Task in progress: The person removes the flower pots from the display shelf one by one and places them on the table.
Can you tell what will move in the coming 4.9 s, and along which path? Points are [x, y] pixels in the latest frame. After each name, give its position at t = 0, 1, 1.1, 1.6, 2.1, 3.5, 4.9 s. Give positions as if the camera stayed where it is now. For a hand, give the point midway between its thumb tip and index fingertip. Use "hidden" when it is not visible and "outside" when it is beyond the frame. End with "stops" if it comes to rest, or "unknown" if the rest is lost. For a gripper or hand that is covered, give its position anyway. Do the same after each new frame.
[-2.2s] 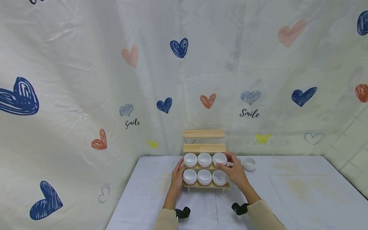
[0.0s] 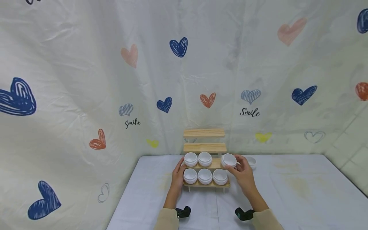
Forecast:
small white flower pot: [229, 160] [236, 170] [237, 171] [236, 173] stops
right hand: [234, 161] [243, 170] [243, 170] [242, 173] stops

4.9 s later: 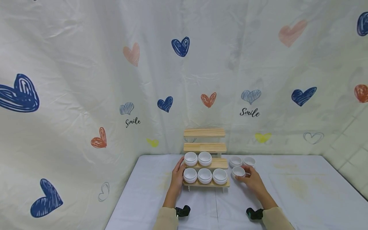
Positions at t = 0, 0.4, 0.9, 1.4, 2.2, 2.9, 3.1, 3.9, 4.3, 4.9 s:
right hand: [244, 173] [244, 173] [244, 173] [244, 172] [244, 172] [246, 173] [248, 174] [239, 162] [221, 159] [214, 157]

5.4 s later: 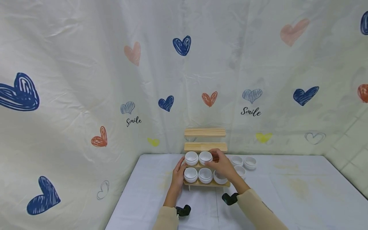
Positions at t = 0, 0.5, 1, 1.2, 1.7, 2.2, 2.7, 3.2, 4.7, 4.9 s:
small white flower pot: [205, 158] [205, 157] [206, 157] [206, 158] [206, 158] [208, 158] [209, 158] [212, 158] [220, 161] [224, 163]
right hand: [212, 157] [211, 157] [212, 158] [212, 157] [212, 158] [214, 158] [215, 158] [217, 157] [226, 161] [229, 163]

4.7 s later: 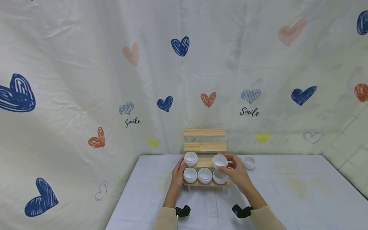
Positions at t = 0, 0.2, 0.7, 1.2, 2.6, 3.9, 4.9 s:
small white flower pot: [220, 162] [223, 163] [230, 165] [238, 165] [250, 169] [255, 172] [254, 173]
right hand: [225, 161] [228, 163] [235, 165] [243, 165] [256, 169] [261, 173] [261, 172]

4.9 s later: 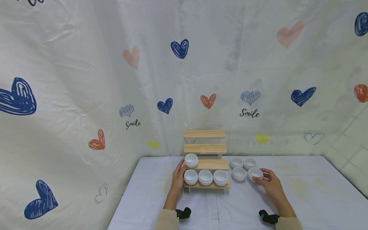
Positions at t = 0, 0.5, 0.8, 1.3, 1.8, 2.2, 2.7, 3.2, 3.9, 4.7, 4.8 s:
right hand: [262, 173] [260, 173] [260, 174] [260, 174] [261, 174] [261, 175] [261, 175] [263, 174] [244, 161] [208, 160] [206, 160]

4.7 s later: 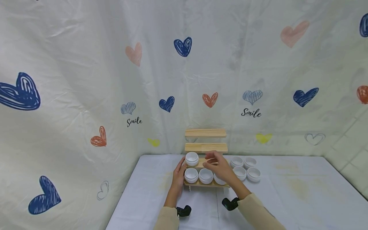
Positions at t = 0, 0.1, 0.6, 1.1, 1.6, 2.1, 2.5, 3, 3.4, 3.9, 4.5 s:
right hand: [209, 159] [207, 159] [203, 158] [200, 158] [198, 158] [198, 158] [198, 158] [199, 159] [199, 159] [200, 158] [203, 157]

